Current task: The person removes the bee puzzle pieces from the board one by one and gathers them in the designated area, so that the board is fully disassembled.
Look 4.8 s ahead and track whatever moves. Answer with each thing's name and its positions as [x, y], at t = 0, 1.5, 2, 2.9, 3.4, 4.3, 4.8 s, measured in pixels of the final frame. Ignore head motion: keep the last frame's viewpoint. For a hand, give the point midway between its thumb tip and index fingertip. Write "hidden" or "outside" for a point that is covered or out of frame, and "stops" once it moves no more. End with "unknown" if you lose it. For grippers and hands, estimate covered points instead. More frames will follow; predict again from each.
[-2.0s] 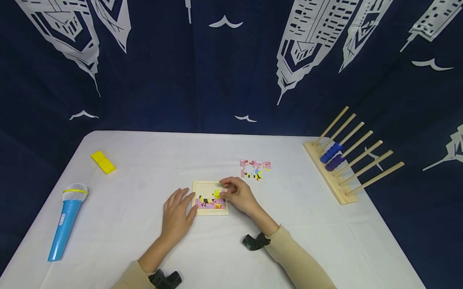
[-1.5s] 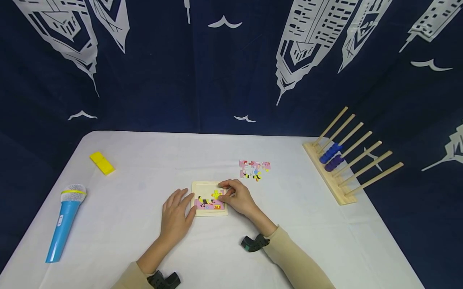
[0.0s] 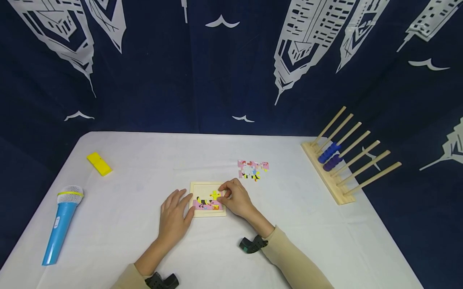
mostly yellow jigsaw piece: [215, 195] [215, 195] [215, 196] [215, 196] [241, 177] [265, 174] [264, 175]
right hand: [224, 195] [223, 194] [224, 194] [223, 193] [249, 173] [274, 172] [274, 173]

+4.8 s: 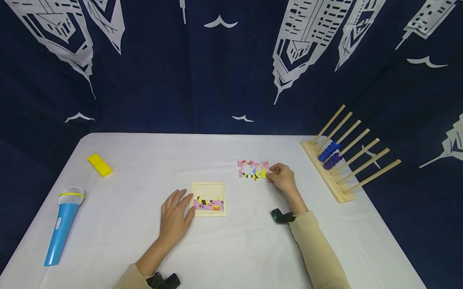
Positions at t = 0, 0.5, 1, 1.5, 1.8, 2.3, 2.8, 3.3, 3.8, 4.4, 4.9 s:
pink corner jigsaw piece with bee tail: [198, 205] [198, 205] [198, 205] [198, 205] [198, 205] [198, 205] [198, 203] [198, 203] [199, 202] [199, 201] [232, 188]
right hand: [274, 172] [276, 168] [246, 175] [212, 188] [205, 195] [204, 199] [203, 203] [203, 202] [203, 202] [205, 197] [238, 184]

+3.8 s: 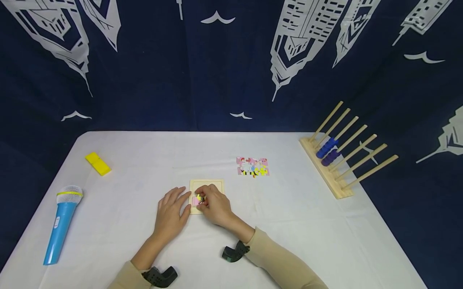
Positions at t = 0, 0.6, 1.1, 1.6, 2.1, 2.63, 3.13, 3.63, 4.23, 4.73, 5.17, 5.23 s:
pink corner jigsaw piece with bee tail: [198, 200] [198, 199] [230, 185] [243, 181] stops
right hand: [202, 200] [204, 194] [236, 181] [250, 179] [250, 181] [249, 175] [227, 187] [213, 196] [211, 200] stops

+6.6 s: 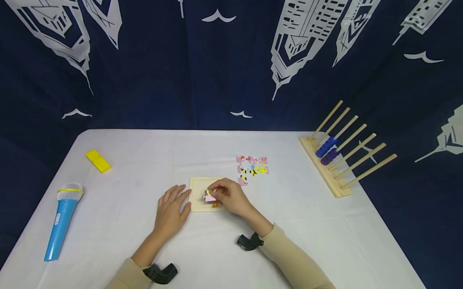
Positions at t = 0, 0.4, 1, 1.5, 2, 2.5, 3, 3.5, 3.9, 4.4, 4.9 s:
pink edge jigsaw piece with bee stripes: [210, 197] [242, 177] [253, 179] stops
right hand: [216, 192] [248, 175] [261, 177] [262, 177] [265, 174] [244, 179] [220, 192] [219, 196] [220, 196] [219, 199] [219, 200]

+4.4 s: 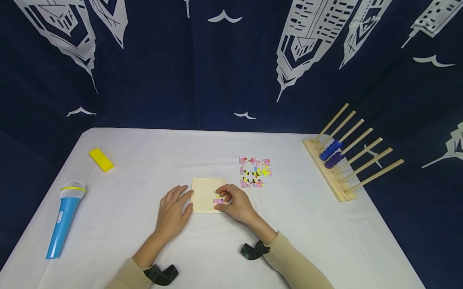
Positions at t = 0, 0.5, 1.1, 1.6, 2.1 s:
pink corner jigsaw piece with orange pot: [218, 202] [218, 201] [220, 201] [226, 194] [263, 178]
right hand: [221, 201] [221, 201] [222, 202] [232, 188] [266, 175]

